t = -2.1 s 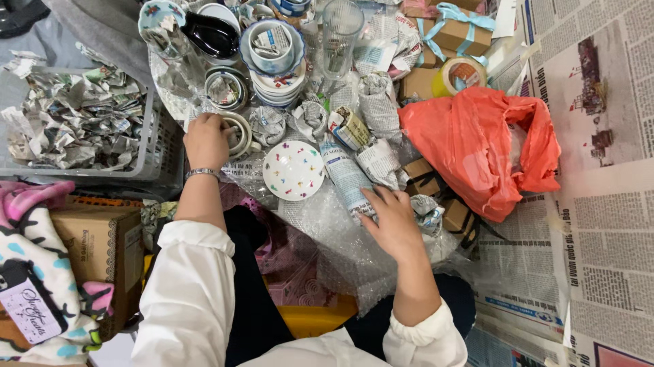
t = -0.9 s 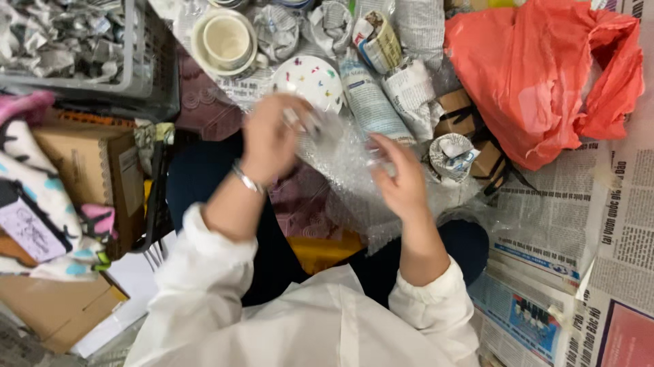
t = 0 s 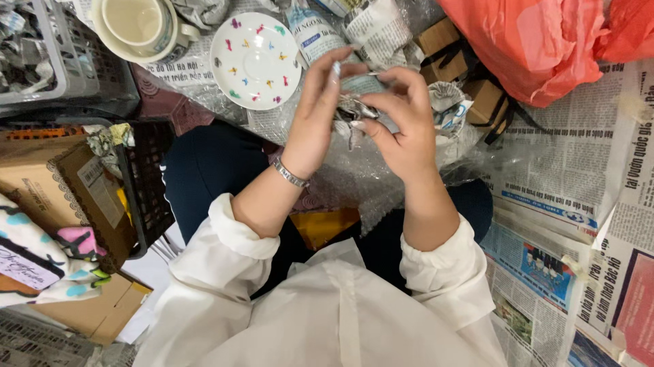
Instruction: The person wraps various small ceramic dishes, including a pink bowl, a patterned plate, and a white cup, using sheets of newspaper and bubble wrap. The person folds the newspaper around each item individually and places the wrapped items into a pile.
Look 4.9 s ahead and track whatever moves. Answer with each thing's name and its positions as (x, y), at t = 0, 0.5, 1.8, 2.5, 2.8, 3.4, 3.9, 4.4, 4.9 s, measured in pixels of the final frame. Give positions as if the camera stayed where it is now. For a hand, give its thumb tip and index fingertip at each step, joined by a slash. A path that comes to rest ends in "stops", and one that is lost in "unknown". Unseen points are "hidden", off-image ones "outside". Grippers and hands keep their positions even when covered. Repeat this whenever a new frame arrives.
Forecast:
newspaper sheet with dense text: (353, 112) (368, 100) (364, 86) (335, 55) (355, 82) (390, 80) (375, 83) (380, 62) (385, 83)
left hand: (336, 75)/(346, 51) (362, 101)/(370, 62) (345, 111)/(351, 81) (274, 52)/(287, 57) (333, 117)/(295, 18) (304, 63)/(286, 20) (306, 77)/(315, 109) (234, 50)/(242, 37) (214, 50)/(230, 33)
right hand: (355, 121)/(364, 92) (352, 117)/(364, 86) (342, 140)/(352, 99) (383, 116)/(392, 115) (371, 140)/(382, 137) (426, 139)/(416, 126) (402, 155)/(395, 149) (496, 109)/(474, 84) (515, 117)/(502, 80)

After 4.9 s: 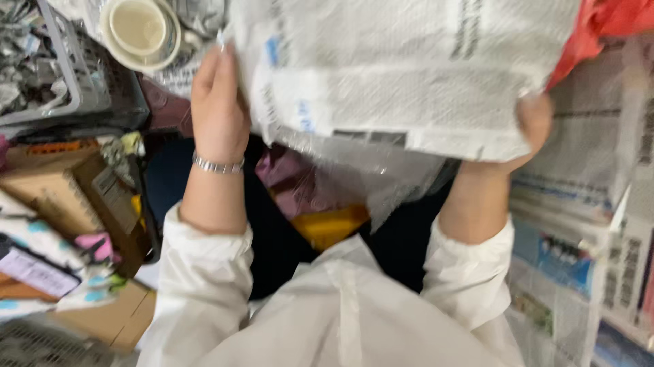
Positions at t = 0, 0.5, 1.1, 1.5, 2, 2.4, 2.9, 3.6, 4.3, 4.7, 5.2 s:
white saucer with colorful pattern: (262, 51) (262, 51) (270, 81) (404, 210) (493, 262) (493, 260) (493, 255) (500, 262) (494, 258) stops
newspaper sheet with dense text: (393, 71) (428, 182) (436, 178) (445, 181) (460, 226) (470, 226) (467, 221) (475, 228) (459, 212) (454, 217) (453, 221)
left hand: (226, 52)/(240, 35) (258, 55)/(201, 50) (248, 78)/(234, 56) (331, 158)/(323, 121) (435, 235)/(437, 209) (432, 231)/(443, 210) (435, 232)/(441, 208) (438, 245)/(446, 212) (424, 259)/(449, 250) (427, 264)/(444, 256) (402, 241)/(425, 232)
right hand: (534, 97)/(517, 59) (489, 239)/(477, 209) (499, 232)/(488, 203) (502, 249)/(492, 222) (467, 288)/(460, 278) (429, 283)/(446, 268) (442, 273)/(450, 252) (448, 263)/(452, 260) (506, 248)/(503, 224) (424, 280)/(451, 246) (423, 264)/(437, 244)

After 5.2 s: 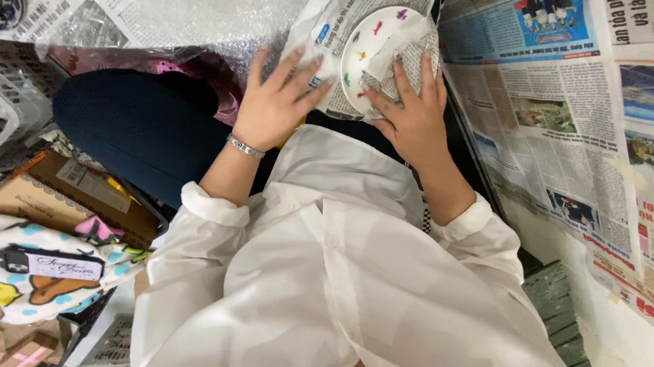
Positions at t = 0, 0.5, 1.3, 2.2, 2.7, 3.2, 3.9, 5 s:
newspaper sheet with dense text: (368, 56) (377, 51) (380, 57) (378, 64) (379, 61) (382, 58) (376, 80) (421, 57)
left hand: (315, 110)/(326, 83) (356, 116)/(355, 104) (338, 95)/(316, 56) (339, 100)/(366, 70) (360, 116)/(368, 70) (382, 5)/outside (357, 103)/(373, 48) (404, 24)/(386, 35)
right hand: (368, 125)/(365, 94) (367, 133)/(382, 83) (369, 110)/(380, 78) (370, 123)/(392, 72) (368, 121)/(361, 93) (372, 115)/(365, 88) (375, 145)/(371, 92) (442, 73)/(422, 45)

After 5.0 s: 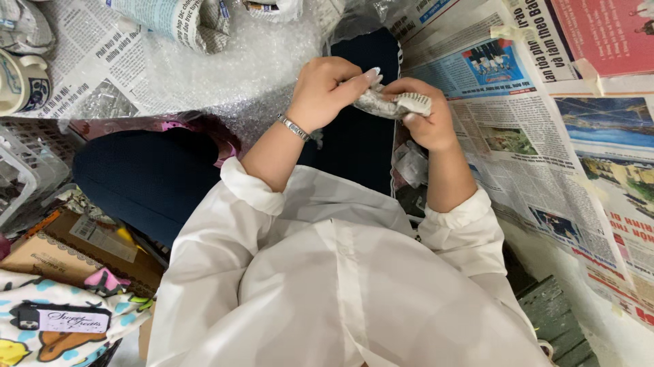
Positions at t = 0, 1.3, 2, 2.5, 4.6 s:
newspaper sheet with dense text: (388, 102) (390, 57) (292, 190) (267, 181) outside
left hand: (369, 78)/(357, 86) (366, 48)/(365, 36) (270, 181)/(281, 181) (241, 153)/(237, 142) outside
right hand: (407, 114)/(389, 91) (433, 41)/(418, 36) (290, 191)/(273, 168) (282, 173)/(267, 142) outside

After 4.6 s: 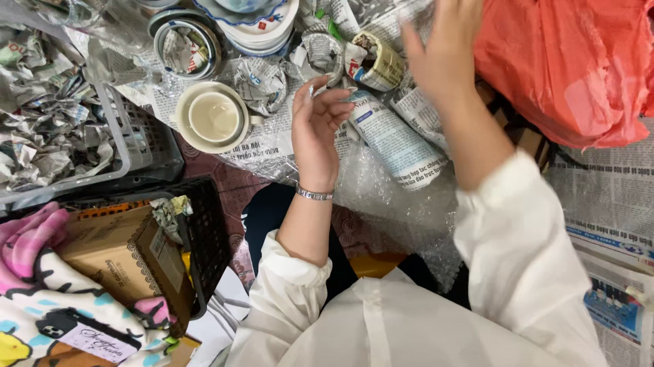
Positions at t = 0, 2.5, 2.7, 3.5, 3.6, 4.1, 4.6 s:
small white cup with blue markings: hidden hidden hidden (463, 173) (445, 170) (356, 167) (329, 146)
newspaper sheet with photo and blue headline: hidden hidden hidden (412, 168) (403, 167) (345, 161) hidden
right hand: (407, 29)/outside (391, 205)/(380, 166) (397, 192)/(396, 148) (439, 180)/(456, 132) (416, 186)/(438, 136) (376, 198)/(385, 148) (379, 199)/(373, 162)

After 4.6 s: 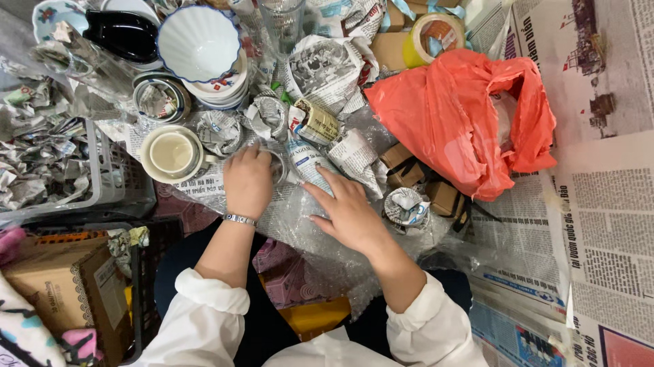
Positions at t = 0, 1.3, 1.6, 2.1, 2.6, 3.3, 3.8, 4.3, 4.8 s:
small white cup with blue markings: (270, 167) (278, 154) stops
newspaper sheet with photo and blue headline: hidden (371, 167) (365, 153) (352, 142) (366, 133) (346, 154) (339, 146) (365, 155) (356, 143)
left hand: (274, 166)/(265, 157) (376, 202)/(372, 153) (342, 158)/(345, 156) (324, 160)/(335, 149) (329, 160)/(330, 135) (311, 164)/(308, 138) (306, 158)/(304, 134) (310, 157)/(309, 135) (338, 166)/(338, 146)
right hand: (312, 219)/(306, 184) (388, 178)/(378, 177) (379, 167)/(377, 159) (346, 183)/(378, 138) (396, 165)/(388, 147) (396, 167)/(414, 140) (347, 198)/(368, 156) (428, 162)/(426, 167) (385, 171)/(378, 158)

